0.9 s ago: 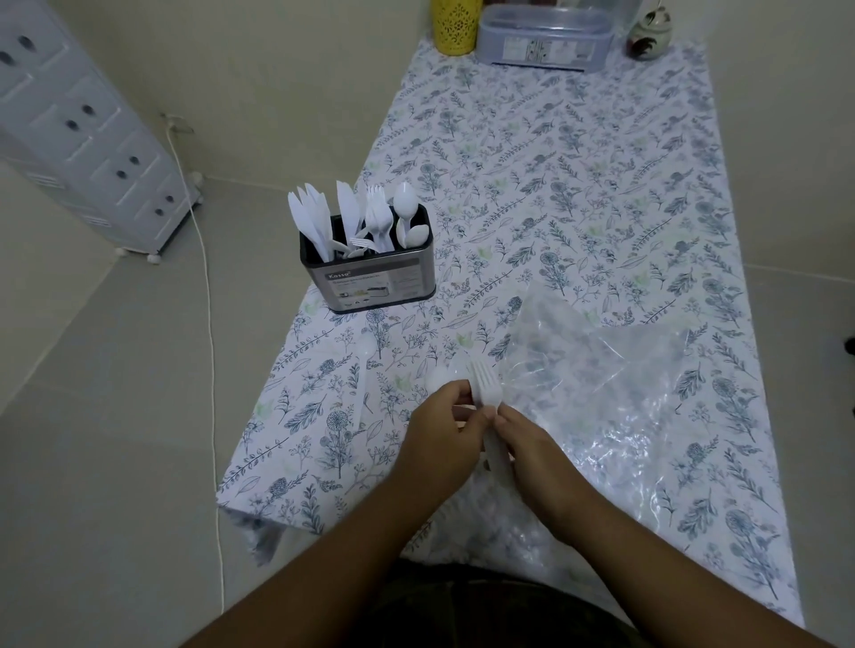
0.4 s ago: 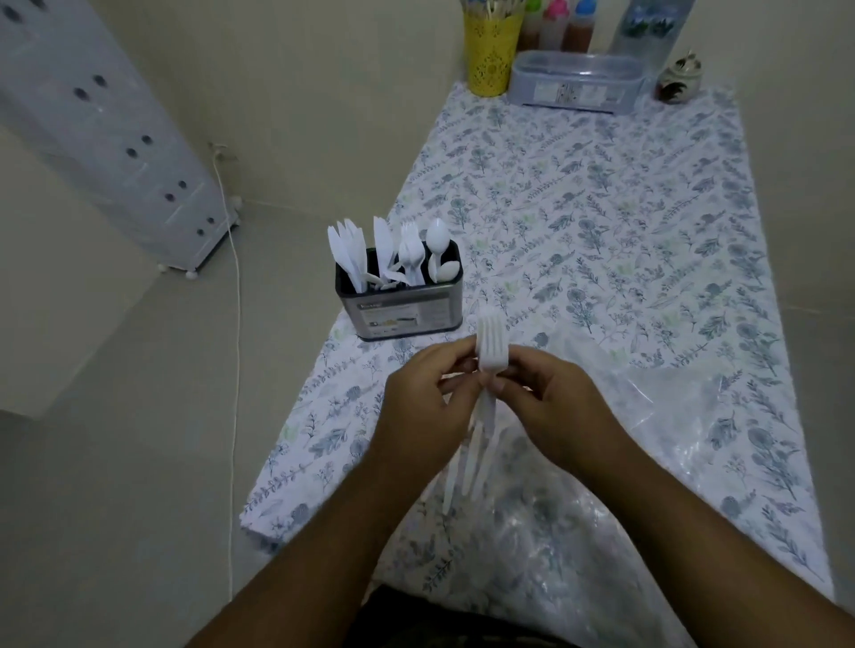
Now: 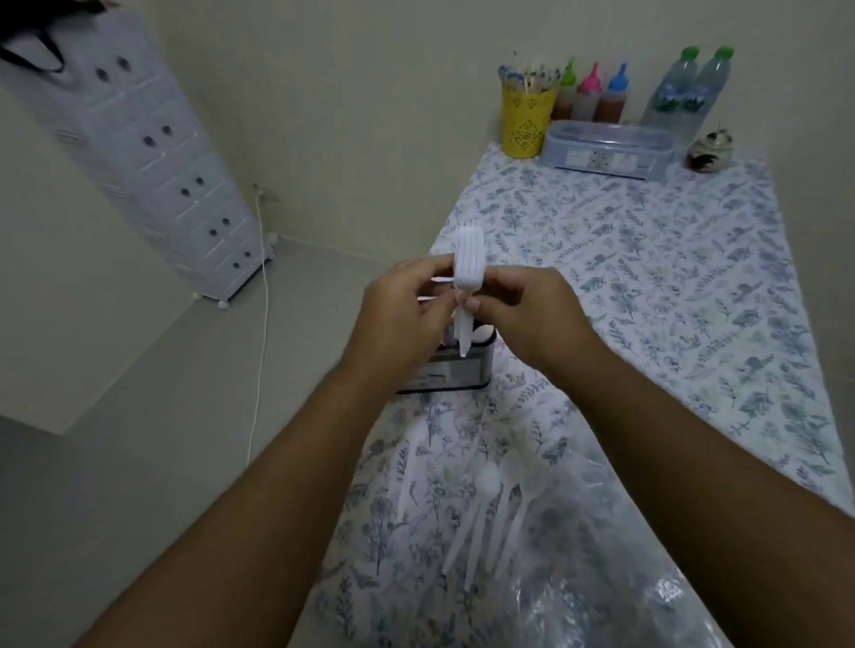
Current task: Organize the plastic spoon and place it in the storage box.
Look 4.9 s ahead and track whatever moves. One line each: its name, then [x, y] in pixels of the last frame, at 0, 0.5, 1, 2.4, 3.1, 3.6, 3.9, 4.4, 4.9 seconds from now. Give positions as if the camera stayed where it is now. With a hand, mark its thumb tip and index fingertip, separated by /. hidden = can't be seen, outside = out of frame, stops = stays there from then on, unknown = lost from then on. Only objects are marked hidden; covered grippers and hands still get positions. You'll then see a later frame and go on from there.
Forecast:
bunch of white plastic forks: [468, 278] [452, 290] [449, 315] [434, 329] stops
stack of white plastic spoons: [518, 514] [518, 514] [518, 514] [557, 517] [532, 535] [587, 561] [595, 559] [579, 543] [568, 545]
pair of white plastic spoons: [476, 517] [476, 517] [476, 517] [476, 517] [476, 517] [476, 517] [532, 493] [527, 529] [567, 549]
left hand: [457, 288]/[463, 256] [442, 300]/[449, 275] [431, 325]/[434, 295] [482, 488]/[469, 482] [547, 493]/[526, 488] [532, 484]/[511, 465] [560, 498]/[532, 474] [558, 505]/[540, 494] [567, 511]/[576, 509]
right hand: [470, 301]/[459, 280] [450, 303]/[443, 292] [476, 312]/[479, 288] [541, 500]/[533, 512] [544, 506]/[516, 519] [580, 546]/[574, 561] [593, 549]/[579, 559] [583, 529]/[566, 520] [571, 518]/[549, 504]

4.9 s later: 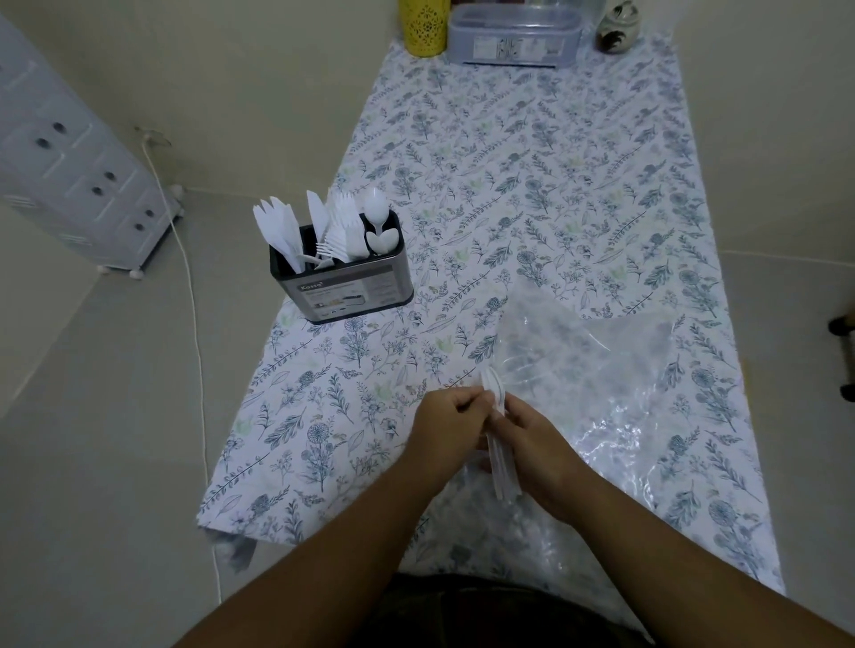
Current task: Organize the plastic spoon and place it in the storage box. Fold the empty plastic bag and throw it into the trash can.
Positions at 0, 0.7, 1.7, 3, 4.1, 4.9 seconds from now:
stack of white plastic spoons: [498, 430] [519, 408] [397, 191] [383, 237] stops
pair of white plastic spoons: [497, 433] [519, 407] [403, 197] hidden hidden hidden
clear plastic bag: [577, 421] [528, 442] [490, 402] [518, 428] [525, 425] [517, 494]
left hand: [485, 397]/[495, 394] [468, 447]/[474, 420] [385, 180]/[391, 147] [472, 504]/[465, 445] [499, 431]/[468, 329] [450, 428]/[437, 397]
right hand: [489, 402]/[470, 395] [515, 409]/[513, 391] [410, 187]/[405, 157] [547, 483]/[546, 437] [565, 407]/[580, 360] [611, 425]/[603, 418]

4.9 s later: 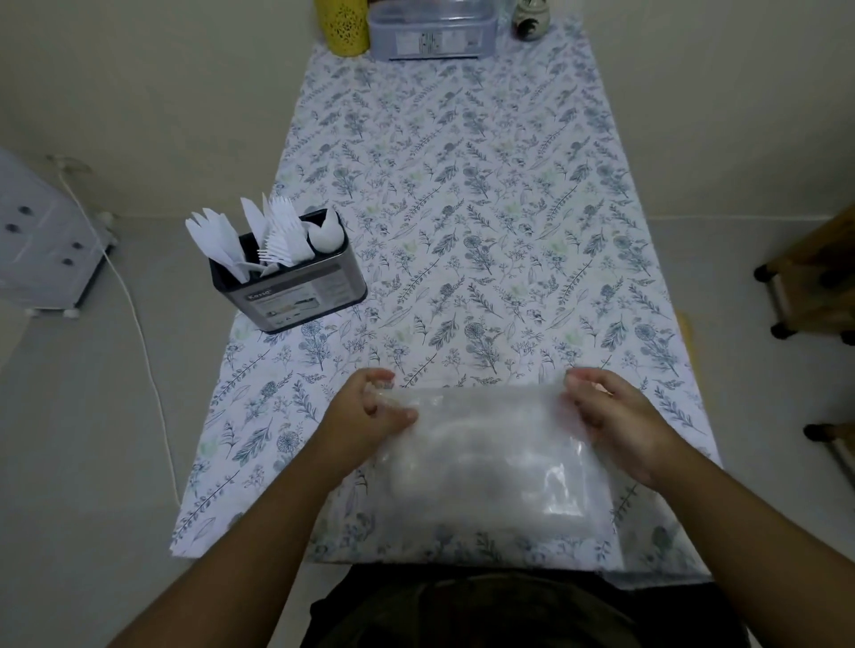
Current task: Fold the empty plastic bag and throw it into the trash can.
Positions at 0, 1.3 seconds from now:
clear plastic bag: [484, 461] outside
left hand: [417, 413]/[401, 386] outside
right hand: [565, 385]/[559, 381] outside

